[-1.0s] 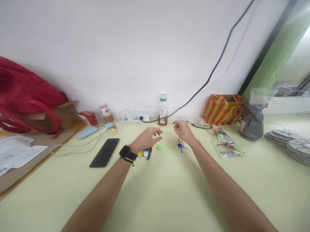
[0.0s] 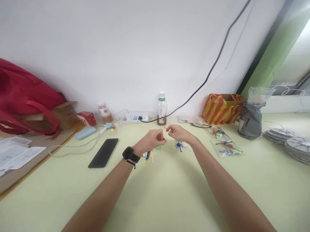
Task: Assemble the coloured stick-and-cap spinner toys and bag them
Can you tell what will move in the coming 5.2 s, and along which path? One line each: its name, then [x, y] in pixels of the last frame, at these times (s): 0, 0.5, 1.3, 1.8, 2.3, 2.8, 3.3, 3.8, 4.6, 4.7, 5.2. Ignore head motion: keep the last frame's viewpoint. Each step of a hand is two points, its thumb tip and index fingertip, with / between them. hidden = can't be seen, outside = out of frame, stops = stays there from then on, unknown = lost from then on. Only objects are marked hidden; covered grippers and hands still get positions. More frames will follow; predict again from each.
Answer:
red stick: [167, 129] [169, 146] stops
blue cap: [179, 144] [179, 144] [171, 136] [166, 133] [164, 155] [156, 151] hidden hidden [156, 149] stops
blue stick: [180, 148] [180, 148] [172, 137] [167, 135] [169, 135] [169, 140] [173, 151] stops
yellow cap: hidden hidden [182, 140] [182, 140] hidden hidden hidden [183, 139] [165, 129] [165, 131] [166, 154]
yellow stick: hidden hidden hidden hidden hidden hidden hidden [182, 137] [166, 127] [165, 129] [174, 141]
left hand: [167, 141]/[165, 141] [164, 148]/[164, 145] [167, 142]/[167, 136] [168, 136]/[169, 135] [164, 159]/[164, 158] [159, 152]/[158, 146] [158, 150]/[159, 146] [161, 150]/[163, 147] [168, 133]/[170, 129] [167, 134]/[170, 132] [167, 157]/[168, 155]
right hand: [170, 135]/[166, 133] [179, 146]/[177, 142] [173, 138]/[171, 136] [168, 136]/[167, 134] [172, 141]/[170, 139] [174, 141]/[172, 140] [170, 146]/[167, 143] [183, 139]/[180, 137] [167, 131]/[167, 130] [165, 132]/[166, 131] [174, 144]/[172, 141]

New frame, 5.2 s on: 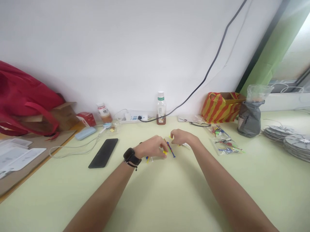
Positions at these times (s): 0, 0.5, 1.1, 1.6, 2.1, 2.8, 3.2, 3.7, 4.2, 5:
yellow stick: [173, 140] [175, 146] [175, 146] [175, 146] [175, 146] [175, 146] [175, 146] [173, 147] [169, 147] [166, 147]
white cap: [184, 142] [185, 142] [179, 131] [175, 128] [164, 130] [159, 156] [155, 152] stops
white stick: [187, 145] [187, 144] [179, 129] [176, 125] [164, 125] [176, 142] [176, 144] hidden hidden [171, 148]
black cap: [191, 141] [191, 141] [191, 141] [191, 141] hidden hidden hidden hidden hidden [177, 134]
black stick: [193, 144] [193, 144] [193, 144] [193, 144] hidden hidden hidden hidden hidden [178, 135]
left hand: [166, 156]/[168, 154] [162, 153]/[165, 145] [163, 151]/[164, 144] [158, 151]/[161, 141] [168, 133]/[167, 132] [162, 163]/[161, 162] [157, 158]/[157, 156] [159, 152]/[159, 146] [158, 153]/[159, 149] [161, 137]/[163, 130]
right hand: [174, 143]/[172, 140] [189, 145]/[186, 143] [177, 137]/[177, 134] [175, 134]/[175, 132] [164, 131]/[164, 130] [180, 146]/[178, 145] [180, 146]/[178, 145] [179, 147]/[174, 146] [174, 147]/[170, 147] [177, 137]/[177, 136]

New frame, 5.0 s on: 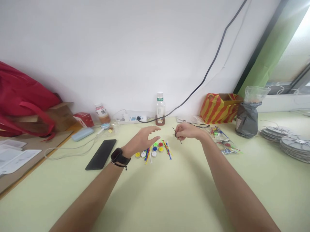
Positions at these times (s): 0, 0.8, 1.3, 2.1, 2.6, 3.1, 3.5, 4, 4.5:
black cap: [177, 135] [164, 157] [162, 153] [158, 154] stops
black stick: [178, 136] [178, 142] [180, 145] [167, 153] [163, 150] stops
left hand: [160, 138]/[162, 131] [166, 164]/[168, 161] [164, 157]/[165, 150] [158, 144]/[159, 141] [144, 158]/[148, 137] [147, 166]/[147, 141] [147, 164]/[145, 139] [144, 157]/[145, 139] [139, 145]/[142, 139]
right hand: [177, 138]/[177, 137] [177, 145]/[175, 140] [182, 147]/[176, 143] [171, 151]/[167, 150] [170, 144]/[168, 142] [167, 155]/[164, 144] [166, 156]/[161, 144] stops

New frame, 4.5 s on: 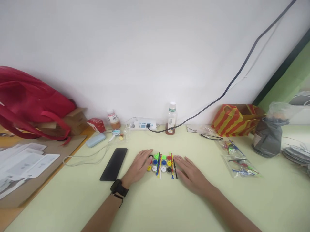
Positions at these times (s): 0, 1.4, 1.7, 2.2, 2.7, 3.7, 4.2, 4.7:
clear plastic bag: [240, 167] [222, 170] [200, 165] [188, 155] [189, 153] [212, 132] [205, 130] [205, 130]
white cap: hidden hidden hidden hidden hidden [193, 158] [195, 157] [178, 144]
white stick: hidden hidden hidden hidden hidden [192, 158] [193, 160] [176, 143]
green stick-and-cap spinner: hidden hidden hidden hidden [188, 155] [222, 178] stops
left hand: [151, 159]/[154, 151] [147, 149]/[150, 143] [173, 146]/[174, 143] [192, 148]/[192, 149] [190, 145]/[187, 145] [193, 165]/[191, 160] [200, 164]/[195, 162] [189, 148]/[183, 148]
right hand: [178, 172]/[173, 158] [228, 168]/[230, 171] [207, 157]/[210, 159] [193, 148]/[195, 149] [197, 145]/[194, 143] [218, 130]/[223, 127] [202, 145]/[198, 146] [194, 166]/[190, 164]

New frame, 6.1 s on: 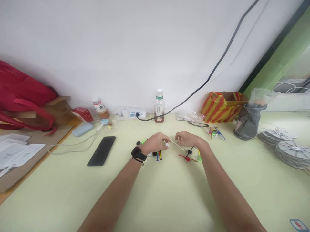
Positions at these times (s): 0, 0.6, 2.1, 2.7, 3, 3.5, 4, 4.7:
black cap: [189, 151] [185, 139] [169, 145] stops
black stick: [189, 153] [184, 138] [180, 146] [182, 148] stops
red cap: [187, 159] [187, 159] [187, 159] [184, 149] [181, 140] [171, 132] [170, 130] [173, 157]
red stick: [186, 158] [186, 158] [186, 158] [186, 151] [181, 141] [171, 131] [170, 129] [183, 135]
left hand: [167, 147]/[169, 145] [169, 138]/[169, 136] [174, 150]/[175, 151] [170, 147]/[170, 143] [170, 146]/[171, 142] [173, 137]/[175, 133] [171, 133]/[174, 131] [172, 160]/[174, 161]
right hand: [180, 144]/[177, 142] [187, 143]/[186, 142] [183, 154]/[185, 149] [184, 152]/[183, 151] [180, 142]/[179, 141] [173, 133]/[170, 131] [172, 131]/[169, 130] [184, 141]/[182, 139]

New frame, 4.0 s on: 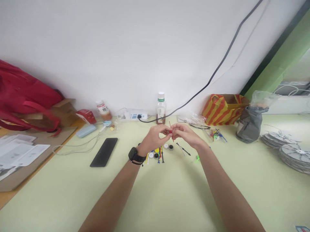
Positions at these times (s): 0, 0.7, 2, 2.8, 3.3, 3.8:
red cap: [171, 132] [175, 159] [167, 151] stops
red stick: [171, 131] [184, 137] [184, 149] stops
left hand: [172, 135]/[175, 133] [173, 162]/[175, 163] [169, 152]/[169, 148] [163, 141]/[163, 142] [164, 144]/[163, 146] [165, 138]/[166, 137]
right hand: [173, 133]/[171, 132] [185, 143]/[183, 141] [176, 148]/[173, 147] [201, 147]/[200, 146] [204, 150]/[203, 147] [208, 148]/[210, 144]

